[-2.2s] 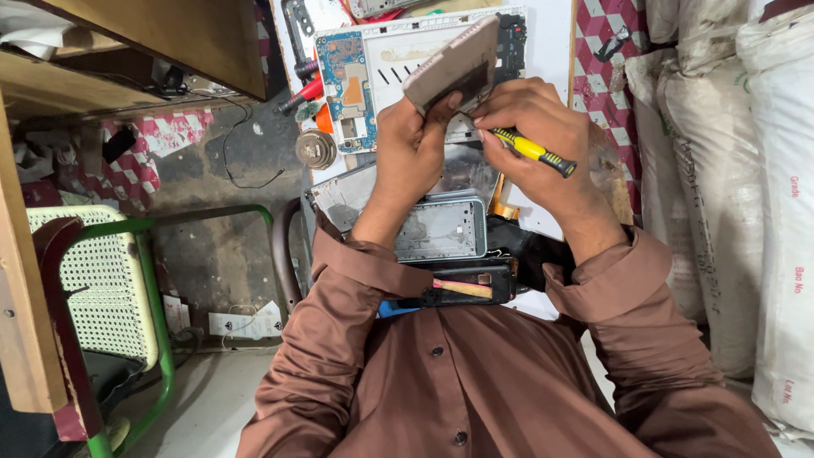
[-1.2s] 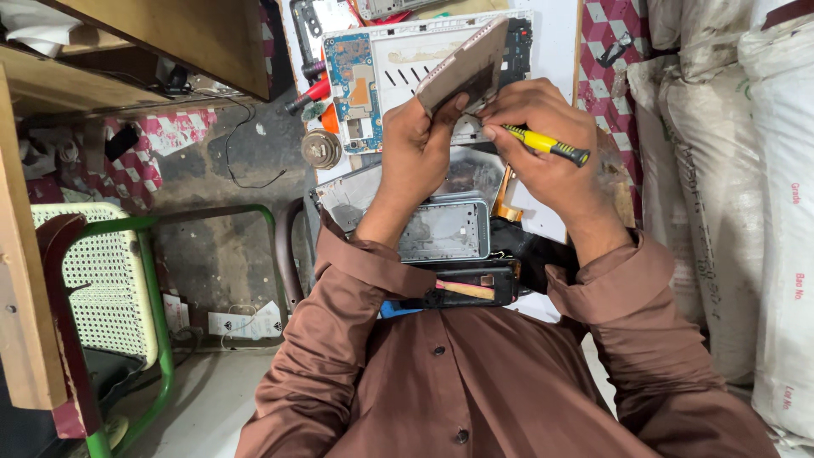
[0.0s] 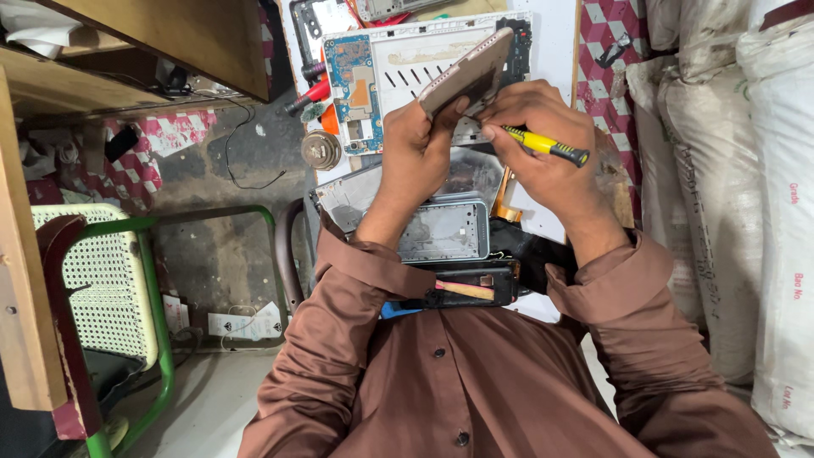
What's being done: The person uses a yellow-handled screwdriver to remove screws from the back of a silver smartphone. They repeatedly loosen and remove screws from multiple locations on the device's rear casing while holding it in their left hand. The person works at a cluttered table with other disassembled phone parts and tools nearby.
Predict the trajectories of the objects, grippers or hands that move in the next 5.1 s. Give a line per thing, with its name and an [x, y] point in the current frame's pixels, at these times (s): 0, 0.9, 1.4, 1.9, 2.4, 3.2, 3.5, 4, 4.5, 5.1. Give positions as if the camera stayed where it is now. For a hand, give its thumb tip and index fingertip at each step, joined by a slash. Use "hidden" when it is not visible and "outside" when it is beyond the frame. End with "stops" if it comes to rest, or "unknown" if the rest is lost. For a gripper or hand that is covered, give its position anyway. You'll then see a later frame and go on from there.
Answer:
yellow and black screwdriver: [535, 141] [526, 150] [526, 150] [525, 148] [527, 147] [521, 154] [529, 150] [529, 152] [525, 154] [520, 157]
right hand: [485, 130]/[493, 125] [481, 135]/[486, 127] [480, 133]/[487, 125] [479, 133]/[485, 125] [481, 133]/[488, 125] [476, 143]/[483, 133] [480, 134]/[487, 126] [480, 135]/[488, 127] [481, 138]/[488, 131] [476, 145]/[481, 135]

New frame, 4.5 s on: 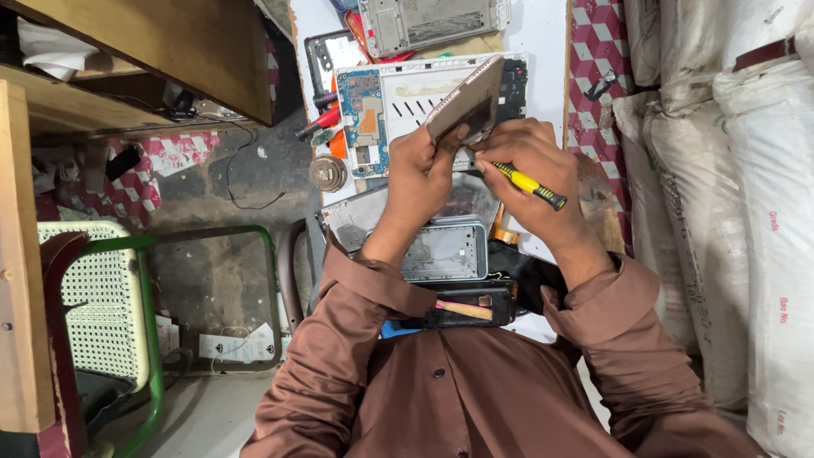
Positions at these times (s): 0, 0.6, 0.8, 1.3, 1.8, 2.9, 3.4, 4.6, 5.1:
silver smartphone: [467, 104] [465, 109] [459, 108] [456, 107] [449, 120] [466, 159] [468, 148] [412, 113] [416, 124]
yellow and black screwdriver: [520, 181] [516, 183] [521, 181] [520, 183] [532, 190] [494, 216] [498, 212] [523, 180] [565, 157]
left hand: [462, 132]/[461, 121] [460, 135]/[460, 126] [460, 134]/[458, 124] [462, 132]/[461, 123] [451, 143]/[451, 127] [451, 180]/[461, 142] [451, 175]/[463, 138] [423, 117]/[445, 110] [420, 128]/[403, 154]
right hand: [479, 165]/[485, 158] [475, 171]/[479, 162] [479, 165]/[483, 156] [478, 163]/[484, 155] [498, 167]/[494, 136] [467, 205]/[463, 185] [472, 200]/[469, 185] [548, 172]/[493, 144] [616, 136]/[543, 110]

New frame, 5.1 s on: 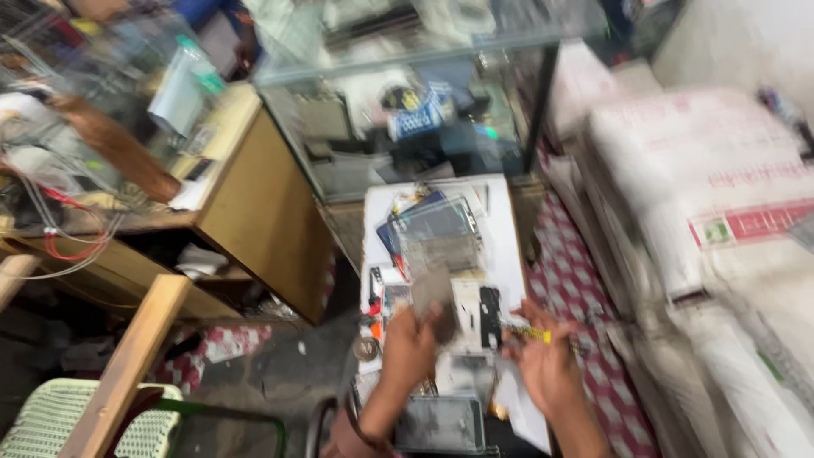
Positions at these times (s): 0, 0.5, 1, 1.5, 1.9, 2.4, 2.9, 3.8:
yellow and black screwdriver: [541, 335] [608, 368] [617, 352] [546, 320] [563, 317] [587, 314] [614, 310] [504, 370]
left hand: [438, 306]/[425, 323] [431, 315]/[424, 318] [427, 310]/[425, 306] [430, 311]/[428, 310] [431, 311]/[429, 306] [434, 310]/[433, 310] [436, 311]/[436, 312] [450, 314]/[459, 298]
right hand: [571, 322]/[522, 301] [635, 394]/[607, 376] [626, 359]/[619, 360] [528, 328]/[522, 312] [506, 324]/[507, 318] [493, 328]/[487, 321] [635, 287]/[593, 298] [480, 354]/[474, 336]

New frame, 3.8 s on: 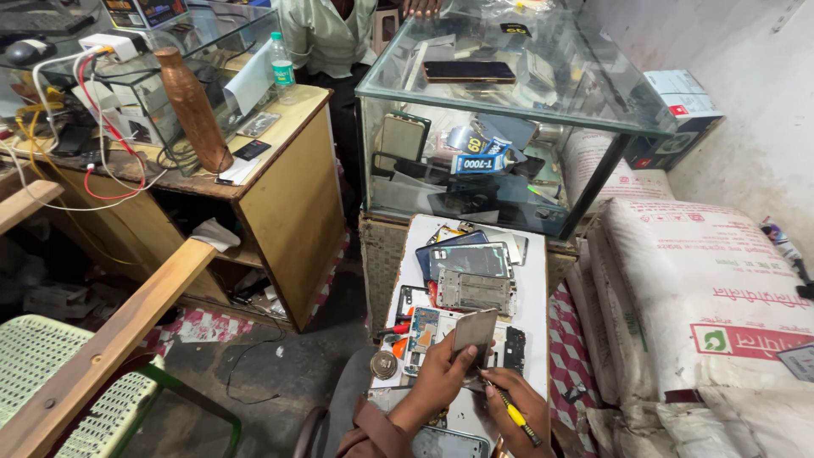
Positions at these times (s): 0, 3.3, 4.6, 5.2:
silver smartphone: [473, 341] [538, 366] [466, 354] [462, 327]
yellow and black screwdriver: [514, 412] [560, 418] [545, 393] [566, 385]
right hand: [493, 391]/[489, 373] [550, 381]/[549, 380] [565, 390]/[536, 359] [587, 380]/[550, 368]

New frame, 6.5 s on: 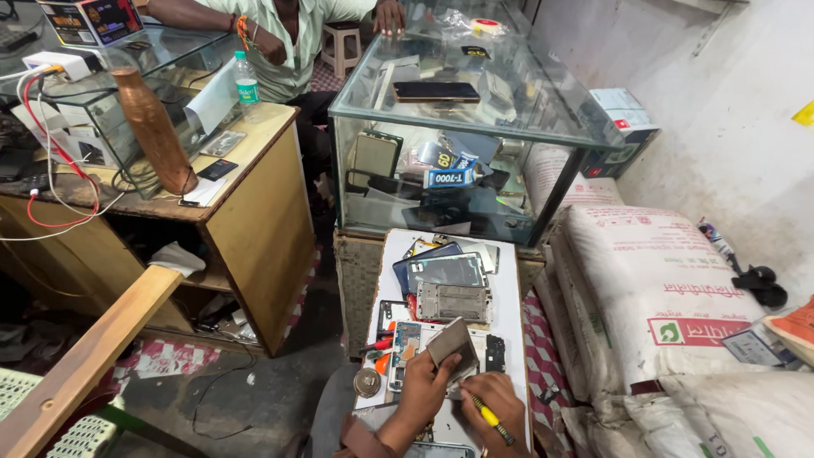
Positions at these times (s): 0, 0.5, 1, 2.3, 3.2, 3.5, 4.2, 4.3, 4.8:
silver smartphone: [453, 352] [450, 368] [446, 357] [456, 351] stops

